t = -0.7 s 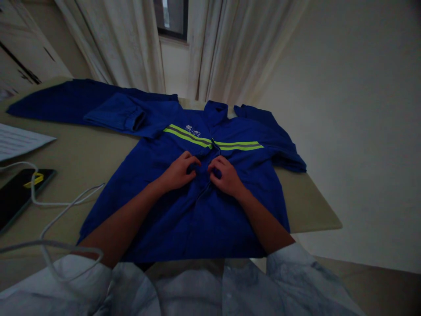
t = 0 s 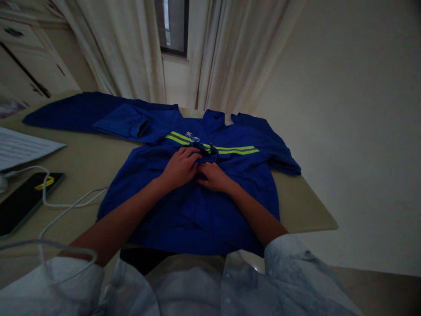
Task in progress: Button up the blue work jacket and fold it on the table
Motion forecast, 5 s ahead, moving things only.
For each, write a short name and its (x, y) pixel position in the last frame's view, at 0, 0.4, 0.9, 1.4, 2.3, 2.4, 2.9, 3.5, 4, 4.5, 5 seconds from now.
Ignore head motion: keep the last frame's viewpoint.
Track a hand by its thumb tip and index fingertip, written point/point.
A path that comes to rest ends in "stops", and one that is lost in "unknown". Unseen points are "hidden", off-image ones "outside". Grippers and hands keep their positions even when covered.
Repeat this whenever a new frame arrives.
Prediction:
left hand: (196, 164)/(202, 158) (196, 183)/(198, 177) (197, 180)/(197, 176) (197, 182)/(196, 183) (195, 181)/(199, 177) (195, 179)/(199, 176) (190, 175)/(195, 174) (195, 179)/(197, 177) (195, 179)/(196, 178) stops
right hand: (197, 180)/(196, 175) (204, 179)/(201, 173) (200, 179)/(201, 176) (202, 180)/(201, 178) (200, 179)/(201, 177) (199, 179)/(200, 176) (200, 184)/(199, 184) (202, 176)/(203, 177) stops

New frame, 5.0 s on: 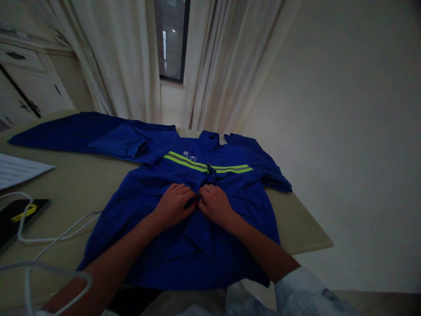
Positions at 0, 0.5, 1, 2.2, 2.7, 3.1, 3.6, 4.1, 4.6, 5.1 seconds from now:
left hand: (193, 201)/(194, 202) (193, 201)/(192, 203) (194, 201)/(197, 200) (196, 204)/(198, 197) (194, 200)/(196, 200) (193, 202)/(198, 203) (198, 204)/(197, 203) (191, 195)/(199, 194) (188, 163)/(188, 161) (210, 145)/(201, 131)
right hand: (201, 199)/(201, 198) (200, 196)/(201, 197) (202, 200)/(203, 198) (200, 197)/(201, 197) (201, 200)/(201, 199) (201, 200)/(203, 198) (198, 200)/(201, 199) (204, 202)/(207, 200) (249, 180)/(251, 176) (246, 184)/(247, 180)

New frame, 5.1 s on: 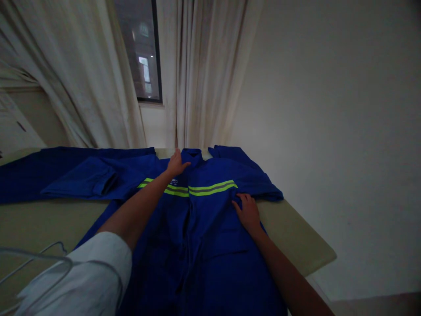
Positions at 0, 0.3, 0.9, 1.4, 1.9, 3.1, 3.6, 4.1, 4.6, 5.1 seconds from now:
blue work jacket with yellow reflective stripes: (188, 217) (189, 216) (184, 194) (184, 202) stops
left hand: (191, 163)/(180, 150) (195, 171)/(187, 164) (187, 177)/(185, 169) (179, 195)/(179, 187) (173, 203)/(174, 193) (183, 226)/(187, 227) stops
right hand: (234, 200)/(235, 195) (237, 198)/(235, 198) (220, 196)/(222, 184) (195, 220)/(195, 205) (201, 224)/(207, 226) (189, 223)/(188, 219) (189, 223)/(187, 214) (191, 223)/(190, 219) (191, 224)/(190, 223) (190, 224)/(189, 223)

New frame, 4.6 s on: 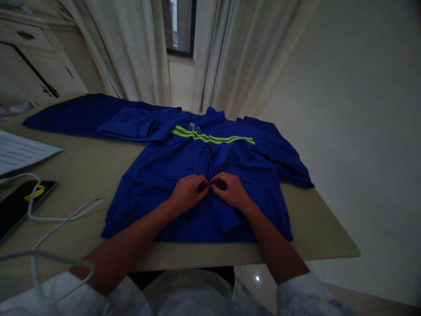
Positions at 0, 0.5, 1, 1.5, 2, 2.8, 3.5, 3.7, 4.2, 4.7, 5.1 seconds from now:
left hand: (206, 187)/(208, 186) (205, 187)/(207, 186) (205, 186)/(208, 186) (206, 186)/(209, 185) (206, 188)/(208, 187) (206, 185)/(208, 185) (206, 183)/(206, 179) (205, 183)/(205, 178) (207, 184)/(204, 178) (205, 181)/(205, 180) (201, 185)/(208, 187)
right hand: (213, 186)/(212, 185) (212, 186)/(211, 185) (213, 183)/(209, 182) (216, 185)/(214, 185) (214, 187)/(212, 186) (211, 186)/(211, 185) (211, 186)/(210, 187) (211, 188)/(209, 191) (207, 191)/(210, 186) (208, 188)/(209, 187) (210, 180)/(212, 175)

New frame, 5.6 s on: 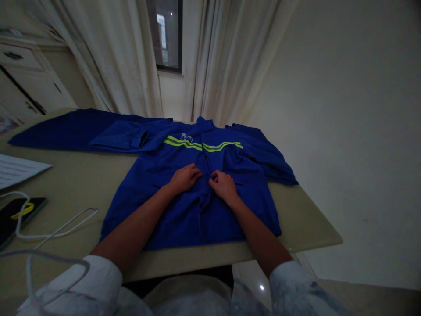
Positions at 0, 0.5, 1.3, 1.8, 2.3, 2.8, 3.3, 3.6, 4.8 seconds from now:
left hand: (201, 174)/(203, 176) (199, 175)/(201, 175) (199, 176)/(202, 175) (199, 173)/(200, 172) (201, 172)/(200, 171) (201, 172)/(199, 169) (200, 172)/(198, 169) (199, 168)/(195, 165) (200, 168)/(198, 165)
right hand: (210, 179)/(211, 177) (204, 172)/(202, 170) (205, 174)/(202, 173) (204, 173)/(201, 173) (201, 172)/(202, 172) (201, 174)/(202, 172) (201, 173)/(201, 172) (201, 171)/(198, 172) (200, 174)/(201, 170)

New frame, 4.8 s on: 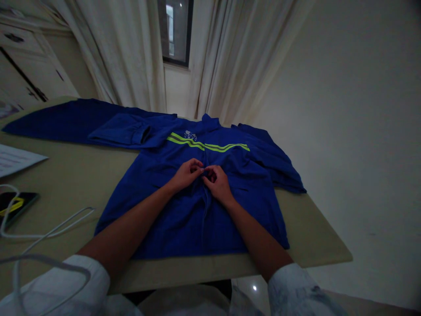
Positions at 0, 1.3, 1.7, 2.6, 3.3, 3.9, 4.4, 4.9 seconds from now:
blue work jacket with yellow reflective stripes: (205, 173) (209, 185) stops
right hand: (204, 176)/(205, 171) (215, 169)/(213, 161) (216, 168)/(215, 168) (209, 169)/(209, 168) stops

